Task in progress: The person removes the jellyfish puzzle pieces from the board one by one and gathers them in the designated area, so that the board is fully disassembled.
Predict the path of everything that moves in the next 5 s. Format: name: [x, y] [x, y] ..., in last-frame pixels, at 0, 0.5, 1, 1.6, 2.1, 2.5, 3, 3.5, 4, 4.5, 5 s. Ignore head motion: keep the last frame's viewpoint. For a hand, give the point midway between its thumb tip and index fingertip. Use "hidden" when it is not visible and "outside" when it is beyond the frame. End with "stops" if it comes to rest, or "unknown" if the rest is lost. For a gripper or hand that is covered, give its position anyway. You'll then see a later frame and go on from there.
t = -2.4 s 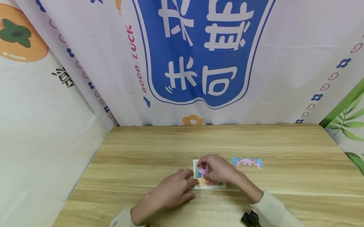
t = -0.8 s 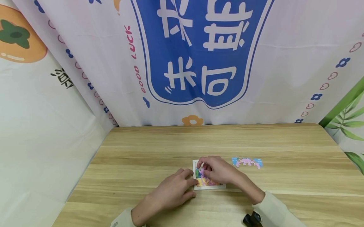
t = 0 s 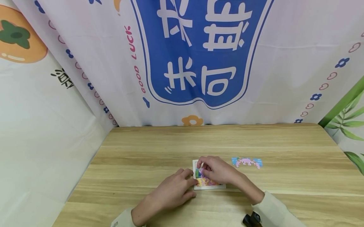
green and pink puzzle piece: [200, 173] [199, 172] [205, 171] [221, 174] [230, 175] [235, 175] [241, 173] stops
right hand: [195, 170] [195, 170] [202, 169] [218, 172] [225, 173] [230, 172] [236, 171] [235, 168] stops

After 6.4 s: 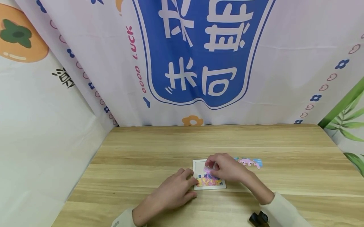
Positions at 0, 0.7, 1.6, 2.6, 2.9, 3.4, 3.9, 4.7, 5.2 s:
pink and purple puzzle piece: [209, 173] [208, 173] [207, 171] [217, 169] [225, 168] [237, 170] [248, 172] stops
right hand: [203, 170] [203, 173] [203, 172] [214, 165] [222, 164] [232, 165] [243, 168] stops

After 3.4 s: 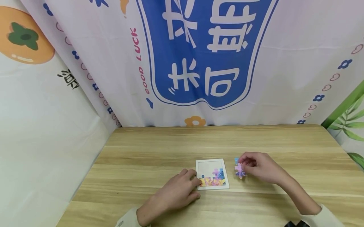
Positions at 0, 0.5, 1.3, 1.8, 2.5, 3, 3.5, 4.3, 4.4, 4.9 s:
pink and purple puzzle piece: [240, 170] [252, 172] [254, 169] [253, 170] stops
right hand: [235, 166] [246, 168] [248, 166] [247, 168] [247, 169] [246, 168] [238, 167] [218, 169] [217, 170] [215, 172]

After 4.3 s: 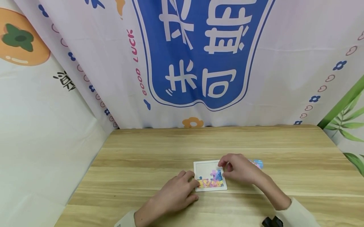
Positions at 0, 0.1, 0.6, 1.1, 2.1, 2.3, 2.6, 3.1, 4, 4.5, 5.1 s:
blue and pink puzzle piece: [217, 175] [217, 175] [217, 174] [217, 174] [218, 172] [220, 170] [230, 169] [243, 169] [263, 171] stops
right hand: [216, 171] [215, 172] [213, 174] [211, 174] [213, 170] [216, 168] [224, 167] [238, 167] [257, 170] stops

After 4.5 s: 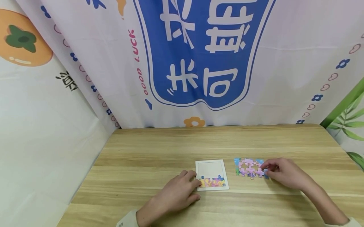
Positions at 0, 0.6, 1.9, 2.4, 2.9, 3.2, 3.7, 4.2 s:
left hand: [195, 190] [195, 190] [195, 191] [194, 194] [192, 197] stops
right hand: [257, 171] [258, 172] [240, 168] [219, 172] [202, 178] [200, 180] stops

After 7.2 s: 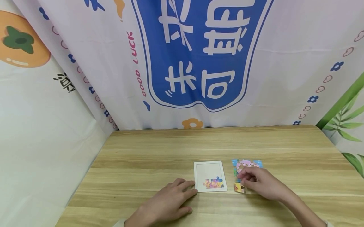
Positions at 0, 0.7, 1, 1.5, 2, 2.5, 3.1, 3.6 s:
right hand: [233, 181] [235, 178] [234, 180] [235, 182] [235, 182] [231, 182] [214, 182] [207, 182]

